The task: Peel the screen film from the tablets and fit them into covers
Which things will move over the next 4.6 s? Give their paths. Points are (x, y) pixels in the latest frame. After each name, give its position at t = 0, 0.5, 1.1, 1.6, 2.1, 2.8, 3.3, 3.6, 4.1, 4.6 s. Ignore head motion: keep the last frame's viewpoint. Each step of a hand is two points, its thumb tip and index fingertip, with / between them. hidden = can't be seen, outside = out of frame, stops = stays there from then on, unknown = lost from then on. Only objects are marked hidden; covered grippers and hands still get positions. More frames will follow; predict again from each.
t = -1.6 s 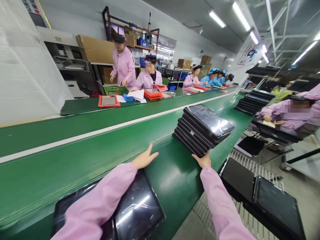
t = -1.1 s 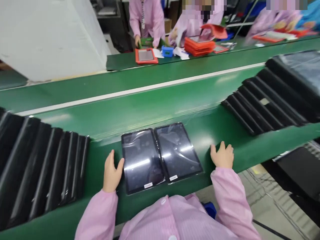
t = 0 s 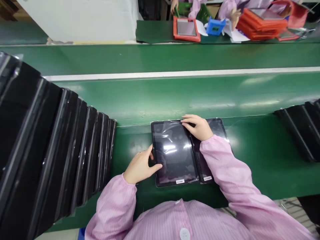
black tablet: (174, 152) (175, 152) (175, 153) (172, 154) (170, 155) (175, 155) (179, 135) stops
black tablet: (213, 150) (213, 150) (213, 150) (213, 150) (213, 150) (208, 151) (212, 150) (212, 150) (212, 150) (204, 151)
clear screen film: (174, 152) (186, 154) (177, 151) (156, 160) (152, 154) (174, 156) (179, 135) stops
clear screen film: (213, 150) (213, 150) (213, 150) (213, 150) (213, 150) (212, 151) (215, 153) (220, 185) (220, 163) (203, 157)
left hand: (160, 164)/(156, 146) (160, 179)/(156, 147) (157, 173)/(155, 150) unknown
right hand: (183, 123)/(181, 123) (195, 124)/(199, 125) (190, 126)/(191, 125) (151, 158)/(140, 166) unknown

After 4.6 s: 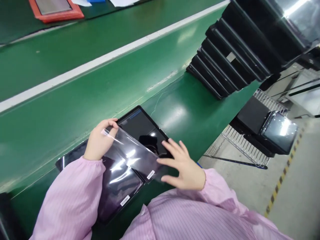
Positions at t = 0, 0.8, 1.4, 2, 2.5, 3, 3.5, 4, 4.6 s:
black tablet: (107, 180) (107, 180) (107, 180) (107, 180) (107, 180) (107, 180) (108, 175) (103, 173) (94, 186)
black tablet: (142, 141) (145, 141) (145, 142) (147, 144) (148, 144) (149, 144) (149, 137) (149, 132) (97, 174)
clear screen film: (107, 180) (107, 180) (107, 180) (107, 180) (107, 180) (107, 180) (108, 175) (103, 173) hidden
clear screen film: (134, 155) (118, 148) (118, 144) (148, 152) (149, 152) (148, 142) (147, 143) (137, 159) (75, 204)
left hand: (116, 128)/(116, 129) (119, 125)/(118, 116) (118, 127)/(121, 117) (117, 125)/(120, 127) (118, 124)/(120, 127) (118, 125)/(115, 108) (80, 180)/(55, 176) (79, 191)/(79, 185) (57, 215)/(57, 198)
right hand: (162, 178)/(158, 162) (146, 207)/(128, 205) (150, 186)/(137, 186) (160, 127)/(154, 120) (156, 119)/(154, 121) (155, 108)/(151, 116) (150, 124)/(155, 122) (144, 124)/(147, 118) (86, 163)/(95, 139)

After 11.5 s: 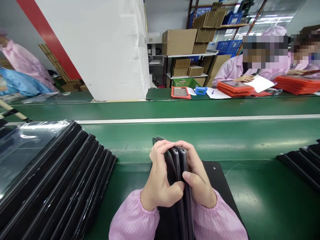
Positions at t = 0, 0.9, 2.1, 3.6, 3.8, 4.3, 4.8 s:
black tablet: (184, 187) (183, 193) (178, 185) (181, 184) (182, 185) (186, 197) (194, 211)
black tablet: (175, 187) (173, 193) (170, 187) (172, 185) (173, 186) (176, 198) (182, 211)
clear screen film: hidden hidden (165, 189) (167, 188) (168, 188) (171, 199) (177, 211)
left hand: (187, 178)/(174, 144) (179, 172)/(174, 152) unknown
right hand: (182, 169)/(175, 145) (182, 170)/(172, 149) (179, 231)/(167, 157) (192, 199)/(174, 164) (189, 208)/(174, 164) (195, 228)/(177, 170) (197, 221)/(180, 176)

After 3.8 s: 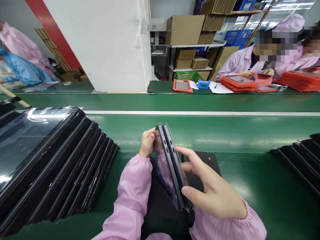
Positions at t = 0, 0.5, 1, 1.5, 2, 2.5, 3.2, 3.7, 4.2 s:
black tablet: (178, 167) (180, 177) (186, 187) (181, 188) (183, 190) (185, 193) (179, 194) (191, 193) (189, 177)
black tablet: (170, 168) (171, 178) (176, 188) (172, 188) (173, 191) (175, 193) (171, 194) (178, 192) (179, 174)
clear screen film: (165, 170) (167, 178) (171, 187) (167, 188) (169, 190) (170, 193) (166, 192) (174, 192) (178, 175)
left hand: (151, 133)/(162, 136) (154, 138)/(166, 140) (161, 144)/(171, 144) (158, 142)/(169, 145) (160, 146)/(170, 148) (162, 149)/(170, 152) (163, 154)/(168, 156) (152, 142)/(157, 139) (152, 148)/(158, 151)
right hand: (182, 184)/(171, 149) (186, 200)/(174, 154) (188, 195)/(176, 159) (183, 162)/(186, 176) (184, 174)/(190, 181) (184, 181)/(191, 183) (181, 161)/(185, 185) (178, 184)/(189, 180) (204, 154)/(207, 167)

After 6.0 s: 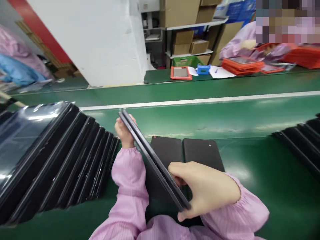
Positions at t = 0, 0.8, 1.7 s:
black tablet: (158, 160) (156, 151) (159, 149)
black tablet: (151, 163) (150, 153) (153, 151)
left hand: (111, 115)/(130, 121) (136, 115)/(147, 119) (139, 114)/(148, 118)
right hand: (181, 221)/(182, 187) (164, 175)/(169, 182) (168, 169)/(173, 175)

